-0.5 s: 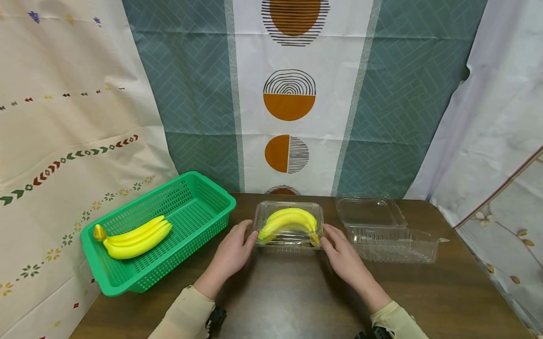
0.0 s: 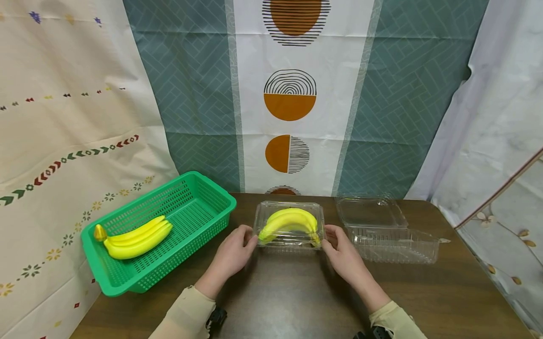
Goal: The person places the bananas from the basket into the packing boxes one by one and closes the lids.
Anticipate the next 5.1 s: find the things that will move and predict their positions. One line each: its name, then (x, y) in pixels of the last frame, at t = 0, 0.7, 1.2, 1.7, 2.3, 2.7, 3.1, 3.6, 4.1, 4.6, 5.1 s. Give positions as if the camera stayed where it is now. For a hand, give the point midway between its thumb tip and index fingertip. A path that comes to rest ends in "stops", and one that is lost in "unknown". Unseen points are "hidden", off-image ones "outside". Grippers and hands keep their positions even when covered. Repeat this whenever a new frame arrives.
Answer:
left hand: (252, 236) (252, 244) (250, 247) (250, 246) (250, 247) (250, 246) (250, 247) (250, 245) (250, 235) (253, 228) (262, 234)
right hand: (321, 233) (321, 244) (322, 249) (324, 250) (325, 250) (325, 250) (324, 250) (324, 248) (323, 237) (321, 234) (314, 237)

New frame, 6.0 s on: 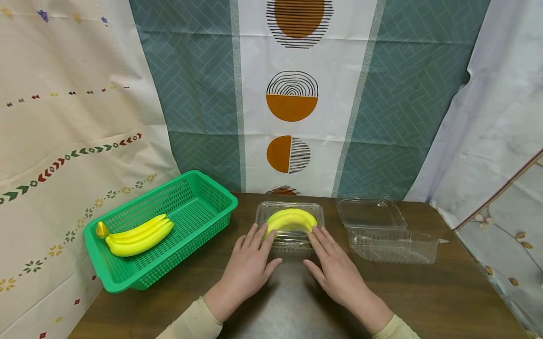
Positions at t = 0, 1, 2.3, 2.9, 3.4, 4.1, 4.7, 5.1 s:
clear plastic clamshell box: (290, 227) (288, 223) (281, 210) (276, 207) stops
yellow banana bunch: (291, 219) (289, 215) (281, 203) (277, 199) stops
right hand: (305, 248) (302, 243) (292, 227) (286, 221) unknown

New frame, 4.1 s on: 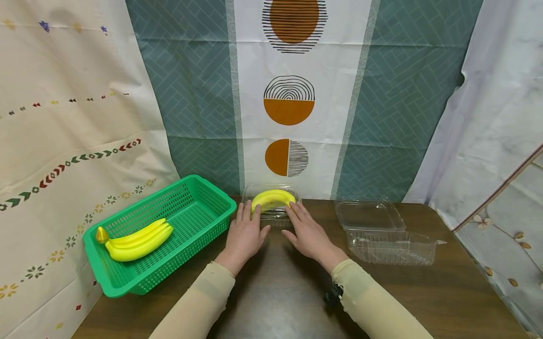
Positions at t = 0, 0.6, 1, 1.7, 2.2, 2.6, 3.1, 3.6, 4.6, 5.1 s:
left hand: (261, 216) (262, 217) (265, 218) (279, 222) (302, 228) (321, 233) (344, 240) (364, 247) (376, 261) (377, 272)
right hand: (282, 220) (282, 220) (288, 221) (308, 226) (333, 230) (353, 234) (376, 238) (393, 240) (408, 248) (408, 256)

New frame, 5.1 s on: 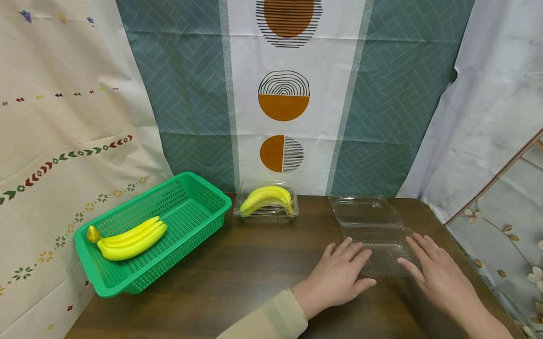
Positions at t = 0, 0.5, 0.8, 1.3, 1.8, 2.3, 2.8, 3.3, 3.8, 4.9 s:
clear plastic clamshell box: (376, 234) (376, 236) (377, 238) (376, 240) (372, 242) (362, 240) (351, 238) (342, 236) (334, 236) (331, 236)
left hand: (371, 267) (368, 271) (365, 272) (359, 271) unknown
right hand: (401, 251) (402, 254) (402, 256) (397, 258) (391, 261) (381, 259) (368, 255) (359, 254) (351, 253) (351, 257)

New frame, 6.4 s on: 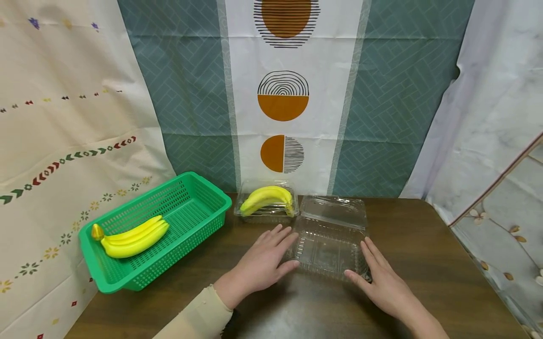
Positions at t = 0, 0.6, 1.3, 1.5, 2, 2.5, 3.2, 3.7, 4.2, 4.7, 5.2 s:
left hand: (296, 250) (283, 245) (260, 238) (252, 235) (231, 231) (212, 228) (189, 220) (174, 217) (162, 212) (153, 210) (148, 209)

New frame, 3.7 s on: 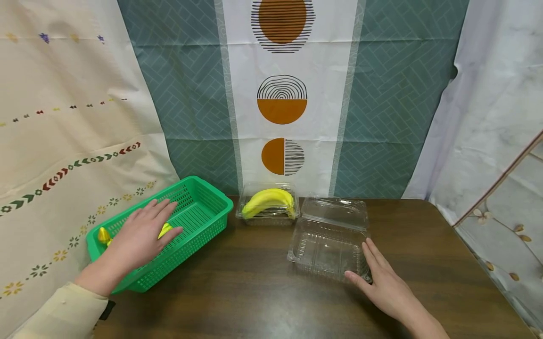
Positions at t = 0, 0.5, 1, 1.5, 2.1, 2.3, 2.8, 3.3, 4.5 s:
left hand: (176, 219) (165, 214) (157, 212) (152, 212) (150, 215) (150, 216) (150, 222) (154, 227) (151, 234)

